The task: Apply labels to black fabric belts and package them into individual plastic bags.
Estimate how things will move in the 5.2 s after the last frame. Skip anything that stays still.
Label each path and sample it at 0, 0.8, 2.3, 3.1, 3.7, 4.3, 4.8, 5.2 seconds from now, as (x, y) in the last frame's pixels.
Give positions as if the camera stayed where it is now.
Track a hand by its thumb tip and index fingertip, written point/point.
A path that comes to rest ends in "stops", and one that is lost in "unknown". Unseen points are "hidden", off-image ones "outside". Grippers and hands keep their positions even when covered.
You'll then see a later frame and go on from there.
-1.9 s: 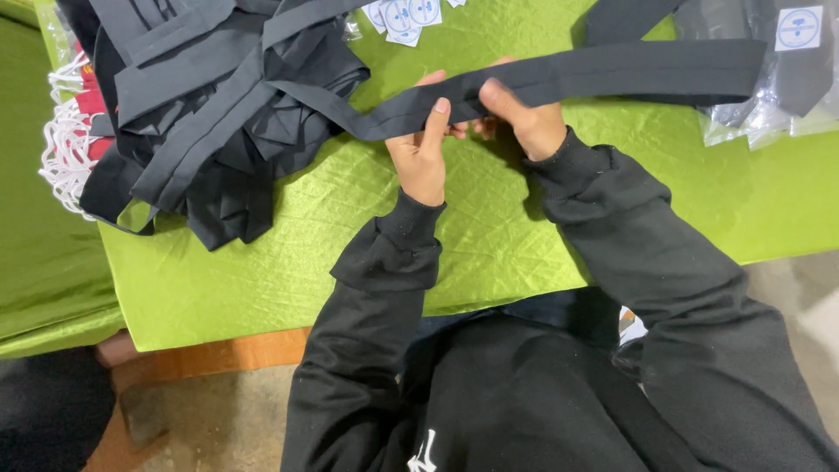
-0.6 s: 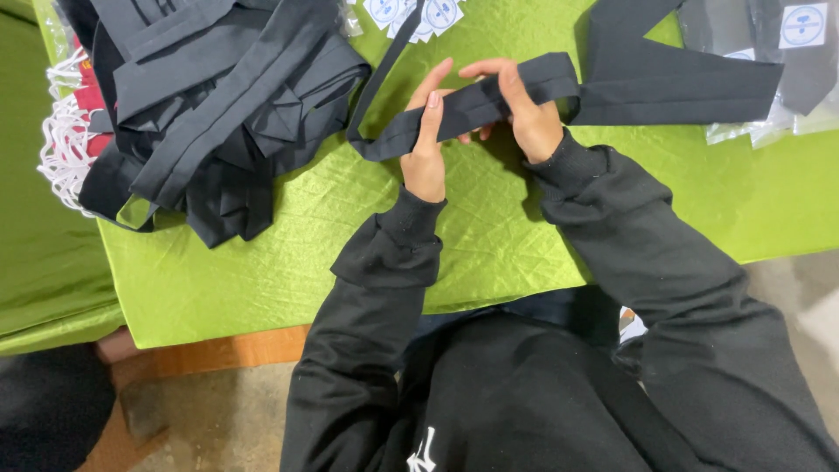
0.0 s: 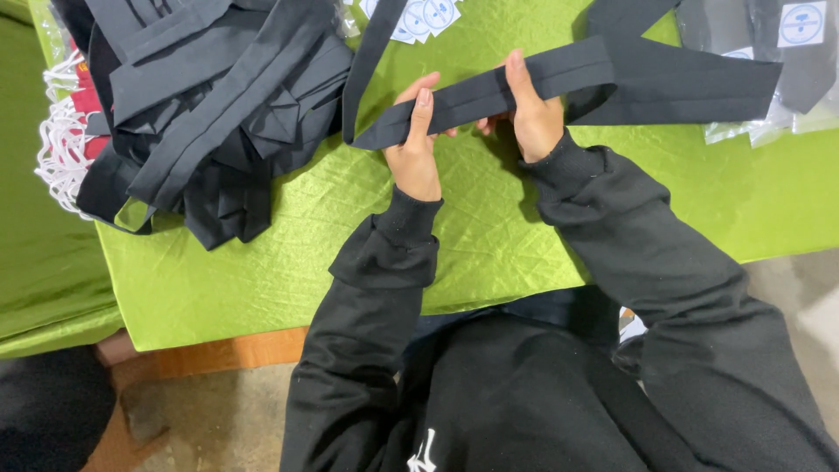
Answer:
black fabric tie: (564, 69) (577, 90) (612, 59) (625, 43) (627, 61) (628, 49) stops
left hand: (430, 95)/(441, 79) (444, 104)/(438, 77) (418, 96)/(456, 91) (444, 95)/(444, 80) (453, 97)/(441, 78) (451, 98)/(449, 86) (457, 105)/(449, 75) (440, 113)/(450, 94)
right hand: (499, 65)/(484, 94) (471, 101)/(471, 108) (480, 89)/(476, 109) (515, 60)/(484, 85) (490, 70)/(476, 112) (493, 67)/(482, 104) (473, 90)/(472, 94) (532, 41)/(505, 53)

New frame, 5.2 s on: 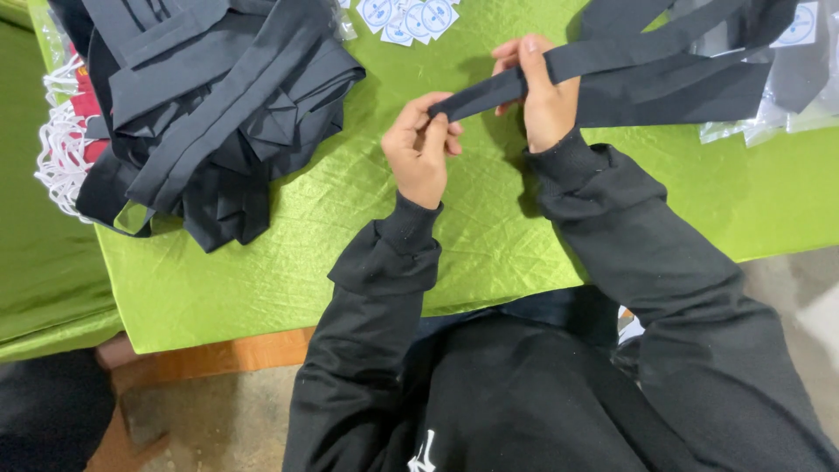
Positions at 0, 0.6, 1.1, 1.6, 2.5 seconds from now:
black fabric tie: (629, 50) (448, 99) (427, 160) (411, 184) (415, 164)
left hand: (439, 116)/(448, 98) (68, 288)/(42, 278) outside (493, 121)/(494, 92) (193, 269)/(178, 248)
right hand: (529, 44)/(502, 56) outside outside (512, 119)/(495, 126) outside/(631, 42)

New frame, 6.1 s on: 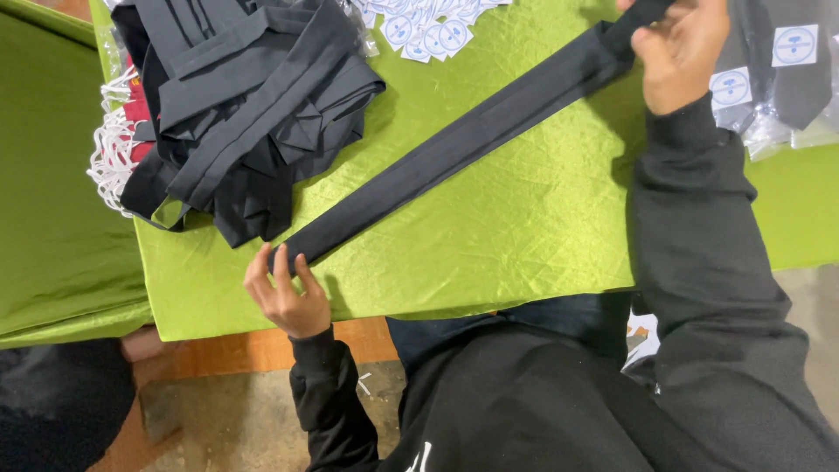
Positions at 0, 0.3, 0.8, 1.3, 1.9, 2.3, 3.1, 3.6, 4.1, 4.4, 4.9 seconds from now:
black fabric tie: (459, 144) (440, 150) (437, 147) (440, 145) (444, 137) stops
left hand: (294, 254)/(283, 248) (384, 219)/(376, 202) (536, 112)/(533, 84) (546, 126)/(552, 91) (546, 141)/(547, 94) (544, 140)/(545, 94) (405, 215)/(381, 175) (308, 261)/(245, 248) (564, 136)/(550, 84) (595, 122)/(577, 70) (512, 148)/(490, 96)
right hand: (637, 32)/outside (573, 88)/(561, 34) (550, 107)/(556, 49) (551, 92)/(563, 47) (589, 40)/outside (564, 56)/(570, 13) (542, 81)/(536, 38) (536, 84)/(537, 37) (588, 25)/outside (580, 29)/outside (555, 53)/(534, 22)

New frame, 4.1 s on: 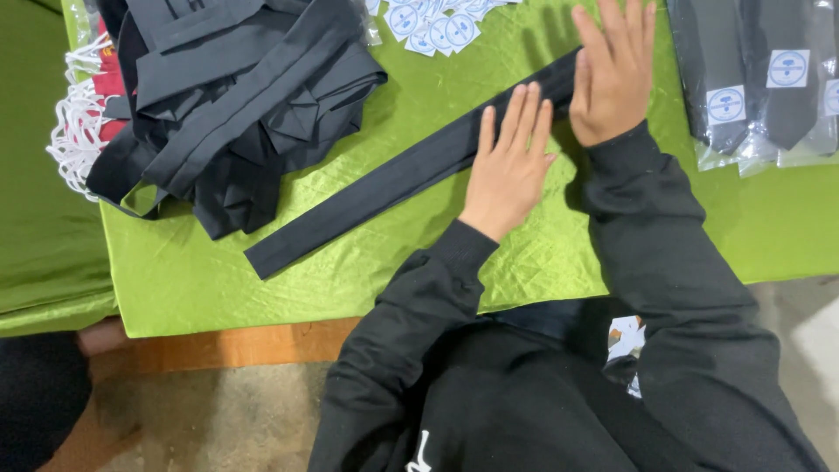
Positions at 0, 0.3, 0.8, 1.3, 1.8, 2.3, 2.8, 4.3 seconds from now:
black fabric tie: (446, 152) (446, 152) (446, 152) (446, 152) (446, 152) (452, 147) (461, 142) (518, 87)
left hand: (557, 153)/(547, 100) (588, 140)/(574, 88) (507, 162)/(487, 109) (316, 252)/(267, 229) (243, 263)/(241, 258) (247, 257)/(245, 276) (243, 257)/(238, 266) (437, 179)/(432, 136)
right hand: (588, 45)/(578, 6) (581, 49)/(572, 12) (552, 69)/(533, 37) (529, 79)/(531, 31) (529, 78)/(529, 33) (527, 81)/(527, 34) (520, 84)/(525, 35) (581, 27)/(580, 48)

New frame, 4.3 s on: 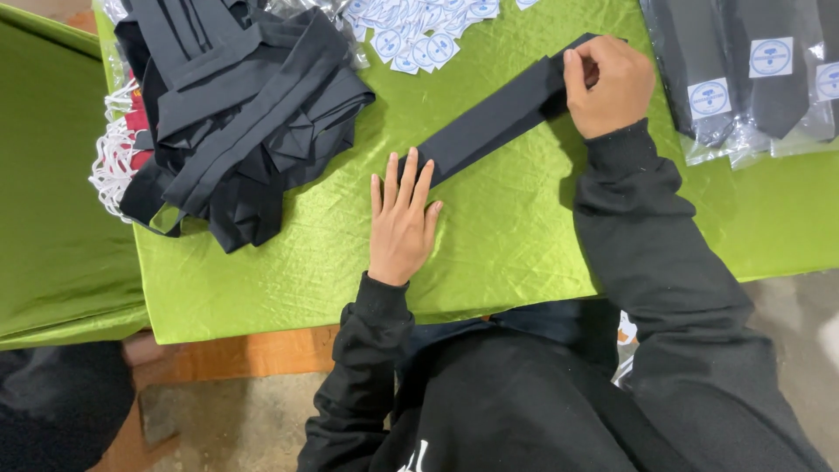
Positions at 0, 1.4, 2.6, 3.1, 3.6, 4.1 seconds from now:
black fabric tie: (505, 114) (531, 100) (526, 139) (527, 121) (523, 127) (535, 128)
left hand: (438, 201)/(430, 161) (421, 179)/(439, 152) (484, 136)/(467, 100) (537, 137)/(504, 93) (539, 294)/(534, 304) (443, 57)/(430, 47)
right hand: (573, 48)/(575, 68) (453, 183)/(449, 142) (534, 65)/(560, 16) (527, 61)/(529, 37) (512, 65)/(513, 36) (567, 74)/(563, 23)

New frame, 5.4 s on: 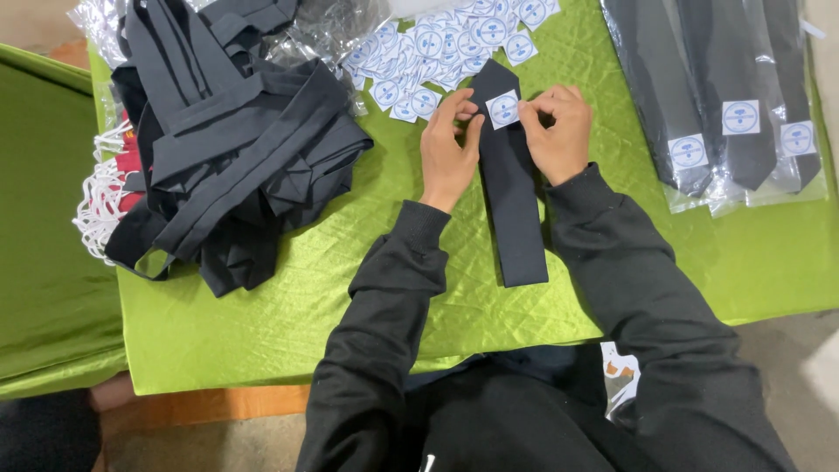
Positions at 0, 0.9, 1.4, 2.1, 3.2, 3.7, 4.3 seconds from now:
black fabric tie: (510, 177) (510, 177) (510, 177) (510, 177) (510, 177) (510, 177) (517, 204)
white square label with blue logo: (503, 109) (512, 111) (512, 111) (512, 111) (512, 111) (512, 111) (512, 142)
clear plastic bag: hidden hidden hidden (521, 46) (477, 46) (467, 45) (463, 43)
left hand: (480, 118)/(472, 93) (447, 112)/(454, 95) (448, 113)/(454, 98) (451, 90)/(456, 63) (468, 89)/(473, 88) (458, 80)/(466, 81) (454, 78)/(463, 82)
right hand: (521, 101)/(526, 123) (562, 38)/(559, 42) unknown

